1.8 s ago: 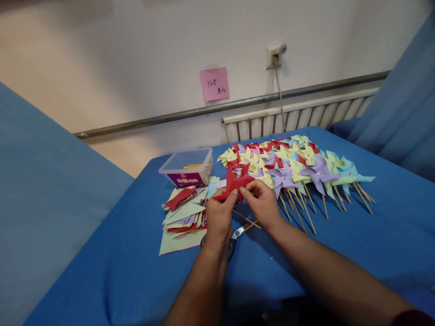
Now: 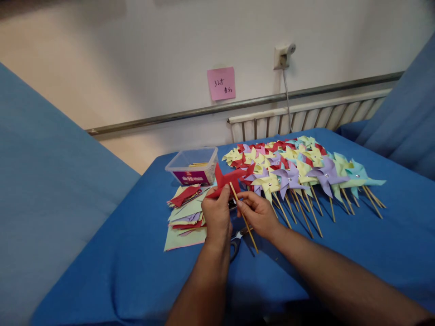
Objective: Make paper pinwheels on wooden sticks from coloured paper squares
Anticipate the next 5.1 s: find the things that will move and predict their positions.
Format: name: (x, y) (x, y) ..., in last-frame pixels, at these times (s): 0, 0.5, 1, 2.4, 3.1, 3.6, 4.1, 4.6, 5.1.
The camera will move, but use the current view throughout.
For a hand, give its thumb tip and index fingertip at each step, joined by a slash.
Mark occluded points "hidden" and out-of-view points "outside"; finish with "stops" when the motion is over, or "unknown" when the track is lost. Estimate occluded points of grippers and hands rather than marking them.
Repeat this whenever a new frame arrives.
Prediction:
red paper pinwheel: (227, 182) (225, 182) (224, 181) (225, 181) (225, 181) (212, 181) (230, 181) (236, 182) (237, 182)
wooden stick: (244, 217) (247, 198) (270, 226) (249, 226) (259, 231) (246, 194) (247, 216) (246, 214) (244, 214)
left hand: (230, 185)/(227, 189) (227, 184)/(226, 188) (224, 184)/(222, 188) (227, 184)/(225, 188) (226, 184)/(222, 192) (214, 185)/(210, 190) (231, 185)/(228, 192) (237, 187)/(234, 192) (238, 189)/(236, 193)
right hand: (236, 203)/(234, 200) (257, 184)/(255, 187) (241, 212)/(234, 225) (236, 206)/(242, 208) (232, 210)/(238, 210) (251, 189)/(245, 188) (244, 194)/(247, 192) (240, 197)/(243, 198) (242, 197)/(242, 200)

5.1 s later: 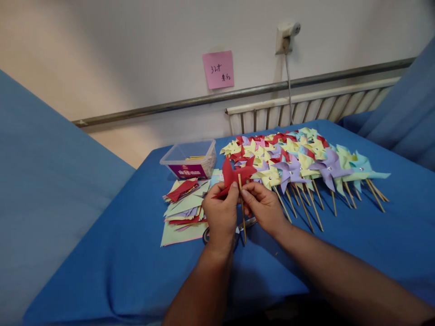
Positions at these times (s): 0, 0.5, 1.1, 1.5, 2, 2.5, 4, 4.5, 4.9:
red paper pinwheel: (236, 177) (236, 176) (237, 177) (238, 176) (239, 177) (239, 178) (228, 174) (230, 168) (233, 172)
wooden stick: (243, 210) (243, 210) (243, 209) (244, 208) (246, 206) (246, 209) (237, 197) (242, 191) (241, 205)
left hand: (237, 183)/(235, 188) (237, 183)/(236, 188) (237, 183)/(235, 188) (238, 184)/(237, 187) (241, 185)/(239, 185) (244, 186)/(241, 182) (233, 180)/(226, 178) (235, 183)/(226, 174) (222, 176)/(221, 170)

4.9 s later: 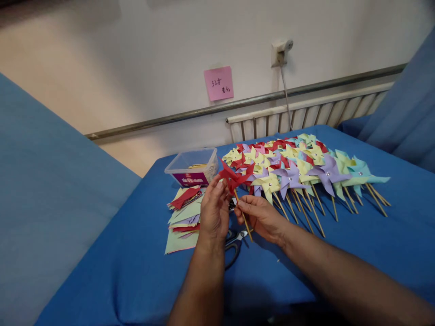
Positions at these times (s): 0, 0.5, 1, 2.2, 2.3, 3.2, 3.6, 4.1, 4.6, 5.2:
red paper pinwheel: (234, 179) (229, 183) (244, 190) (246, 190) (241, 189) (242, 192) (243, 189) (241, 188) (242, 187) (248, 184)
wooden stick: (242, 211) (239, 217) (236, 225) (237, 225) (237, 225) (237, 225) (237, 226) (243, 224) (245, 227) (244, 229)
left hand: (223, 183)/(222, 178) (228, 186)/(224, 190) (246, 193)/(241, 193) (247, 193)/(242, 196) (247, 194)/(244, 195) (250, 196)/(247, 197) (242, 190)/(239, 191) (240, 192)/(238, 188) (242, 191)/(239, 188) (244, 189)/(248, 188)
right hand: (238, 204)/(238, 209) (235, 209)/(235, 215) (251, 186)/(252, 188) (255, 185)/(254, 170) (250, 192)/(244, 180) (252, 187)/(250, 189) (257, 183)/(258, 173) (244, 196)/(247, 190) (247, 191)/(249, 189) (253, 183)/(252, 186)

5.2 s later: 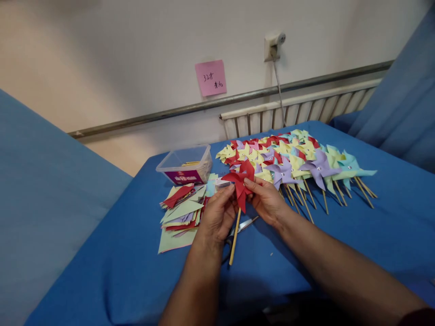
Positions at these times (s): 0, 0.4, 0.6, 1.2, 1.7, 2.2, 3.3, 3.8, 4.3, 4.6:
wooden stick: (237, 226) (238, 228) (235, 220) hidden hidden (238, 219) (244, 225) (245, 225) (239, 215) (239, 214)
left hand: (236, 187)/(241, 185) (237, 187)/(240, 187) (245, 192)/(240, 183) (245, 191)/(242, 186) (246, 191)/(247, 185) (236, 186)/(235, 185) (241, 189)/(239, 191) (236, 185)/(239, 187) (244, 190)/(238, 186) (243, 190)/(239, 185)

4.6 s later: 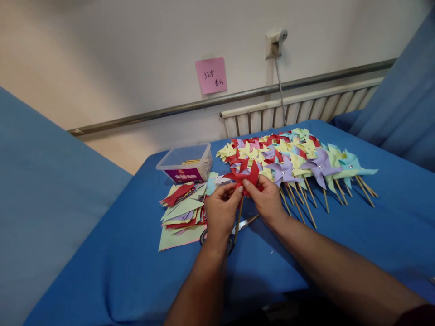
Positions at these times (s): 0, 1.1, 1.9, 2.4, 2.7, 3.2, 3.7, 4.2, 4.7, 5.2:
red paper pinwheel: (243, 178) (240, 183) (233, 181) (232, 182) (233, 184) (234, 182) (234, 182) (234, 181) (221, 181) (218, 182)
wooden stick: (240, 213) (232, 220) (232, 217) (233, 217) (234, 217) (235, 220) (233, 218) (236, 216) (233, 214) (237, 212)
left hand: (244, 188)/(240, 184) (238, 186)/(235, 186) (232, 185)/(228, 186) (231, 186)/(227, 185) (233, 186)/(228, 183) (233, 186)/(228, 184) (234, 186)/(228, 186) (234, 186)/(229, 186) (223, 183)/(218, 186) (220, 183)/(217, 180)
right hand: (244, 180)/(243, 181) (257, 173)/(243, 182) (244, 184)/(238, 183) (235, 192)/(238, 190) (232, 198)/(238, 182) (235, 193)/(239, 183) (244, 188)/(239, 173) (243, 189)/(241, 171) (222, 213)/(230, 216) (228, 210)/(233, 219)

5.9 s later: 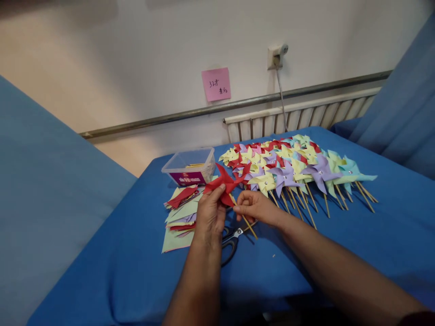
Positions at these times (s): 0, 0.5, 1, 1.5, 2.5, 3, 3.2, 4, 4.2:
red paper pinwheel: (224, 185) (227, 181) (243, 185) (313, 166) (302, 171) (305, 176) stops
wooden stick: (241, 214) (245, 212) (263, 220) (326, 196) (316, 199) (323, 209) stops
left hand: (227, 185)/(225, 184) (227, 182)/(224, 182) (245, 187)/(241, 183) (252, 190)/(249, 181) (252, 192)/(251, 186) (239, 188)/(236, 183) (223, 186)/(219, 184) (203, 186)/(205, 187) (192, 189)/(186, 189)
right hand: (231, 209)/(239, 208) (231, 211)/(239, 207) (251, 215)/(257, 217) (320, 198)/(319, 203) (314, 196)/(315, 201) (292, 200)/(292, 206) (243, 189)/(243, 198) (230, 189)/(232, 201) (228, 192)/(230, 202)

